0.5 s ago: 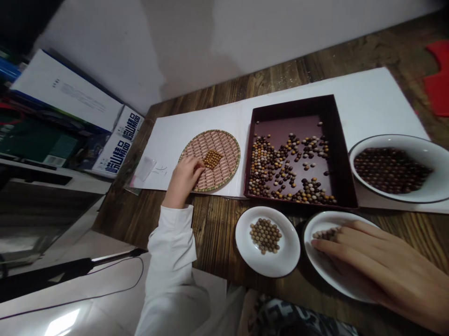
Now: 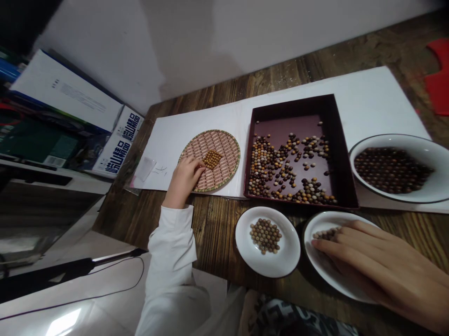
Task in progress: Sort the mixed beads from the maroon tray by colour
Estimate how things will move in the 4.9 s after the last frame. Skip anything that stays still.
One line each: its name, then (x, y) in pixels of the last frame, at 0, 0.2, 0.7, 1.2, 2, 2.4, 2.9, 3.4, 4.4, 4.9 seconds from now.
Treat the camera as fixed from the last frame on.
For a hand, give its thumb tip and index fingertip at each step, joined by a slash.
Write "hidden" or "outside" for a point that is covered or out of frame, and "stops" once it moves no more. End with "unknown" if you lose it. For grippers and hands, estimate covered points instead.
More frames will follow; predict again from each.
left hand: (204, 168)/(204, 170) (205, 169)/(206, 171) (205, 169)/(205, 170) (208, 170)/(209, 172) (234, 156)/(240, 149) (272, 141)/(279, 128) (269, 132)/(272, 133) (258, 126)/(258, 132) (265, 125)/(263, 132) (212, 141)/(212, 142)
right hand: (346, 261)/(316, 247) (346, 260)/(316, 247) (347, 263)/(316, 248) (345, 261)/(316, 248) (339, 255)/(316, 249) (338, 258)/(316, 251) (331, 255)/(315, 251) (327, 253)/(313, 250) (331, 253)/(314, 252) (330, 255)/(312, 252)

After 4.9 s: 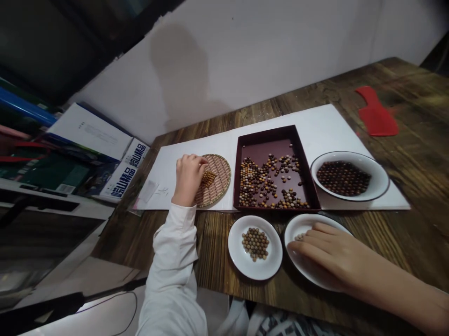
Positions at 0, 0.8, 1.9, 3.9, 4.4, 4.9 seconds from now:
golden wooden bead: (202, 165) (199, 180) (199, 180) hidden hidden hidden
left hand: (207, 164)/(207, 164) (196, 178)/(197, 179) (194, 179)/(198, 179) (196, 175)/(202, 170) (260, 191)/(266, 173) (279, 196)/(278, 180)

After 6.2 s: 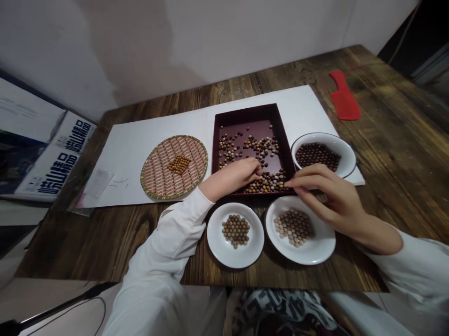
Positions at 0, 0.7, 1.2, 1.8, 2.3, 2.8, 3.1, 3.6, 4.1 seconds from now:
pale beige bead: (262, 177) (275, 186) (281, 203) (287, 241) (289, 240) hidden hidden hidden hidden
left hand: (261, 177)/(259, 178) (274, 187)/(274, 186) (272, 191)/(272, 191) (271, 191)/(271, 193) (271, 190)/(270, 193) (272, 191)/(270, 192) (272, 190)/(272, 191) stops
right hand: (298, 191)/(288, 187) (279, 187)/(275, 182) (287, 204)/(282, 202) (290, 239)/(290, 245) (291, 236)/(289, 241) (297, 228)/(288, 231) (292, 202)/(280, 200) (272, 191)/(272, 188) (275, 189)/(274, 187)

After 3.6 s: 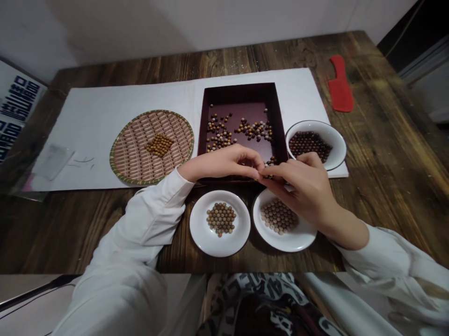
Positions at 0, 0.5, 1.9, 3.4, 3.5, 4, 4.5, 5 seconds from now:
dark brown bead: (260, 177) (263, 175) (327, 125) (307, 151) (308, 151) hidden hidden hidden
left hand: (262, 179)/(263, 179) (262, 177)/(264, 178) (263, 174)/(261, 178) (262, 175)/(260, 178) (262, 175)/(260, 178) (264, 174)/(263, 167) (264, 167)/(264, 163) (263, 156)/(261, 161)
right hand: (262, 178)/(262, 175) (266, 176)/(265, 174) (329, 127)/(329, 126) (311, 151)/(304, 156) (313, 149)/(305, 155) (311, 151)/(302, 156) (281, 173)/(277, 168) (261, 165)/(260, 163)

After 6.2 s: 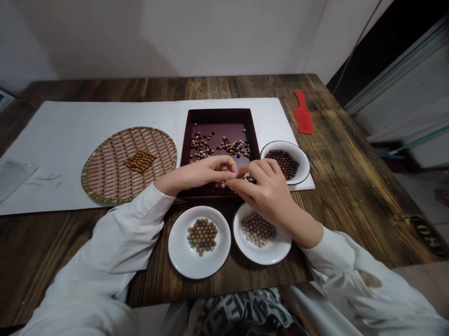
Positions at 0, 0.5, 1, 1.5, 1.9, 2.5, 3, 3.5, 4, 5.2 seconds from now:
dark brown bead: (236, 176) (234, 179) (260, 159) (271, 163) (269, 165) hidden hidden hidden hidden hidden
pale beige bead: hidden hidden hidden hidden hidden (237, 174) (237, 187) (239, 186) (243, 221) (241, 229)
left hand: (241, 177)/(235, 177) (241, 176)/(234, 175) (241, 180)/(237, 177) (242, 181)/(237, 177) (242, 181)/(236, 178) (240, 174)/(237, 175) (240, 188)/(240, 178) (240, 188)/(240, 177) (239, 163)/(236, 166) (223, 164)/(234, 158)
right hand: (233, 183)/(230, 183) (234, 183)/(232, 180) (263, 160)/(263, 160) (272, 161)/(273, 164) (270, 164)/(271, 169) (272, 159)/(269, 166) (240, 187)/(240, 183) (241, 185)/(241, 185) (247, 219)/(246, 220) (241, 228)/(243, 228)

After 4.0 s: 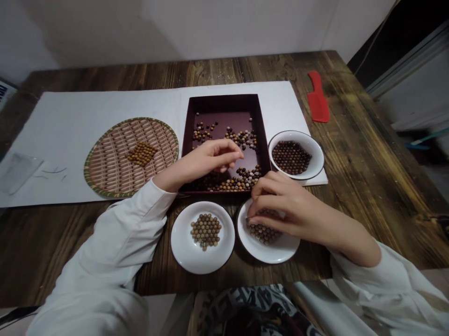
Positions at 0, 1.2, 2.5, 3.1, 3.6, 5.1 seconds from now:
pale beige bead: hidden hidden (243, 187) (264, 179) (251, 218) (254, 218)
left hand: (244, 156)/(241, 160) (227, 157)/(239, 150) (245, 193)/(265, 169) (249, 185)/(264, 164) (247, 177)/(260, 169) (238, 176)/(247, 168)
right hand: (252, 218)/(251, 217) (245, 226)/(248, 225) (250, 190)/(241, 181) (266, 182)/(265, 180) (257, 219)/(253, 216) (260, 220)/(253, 221)

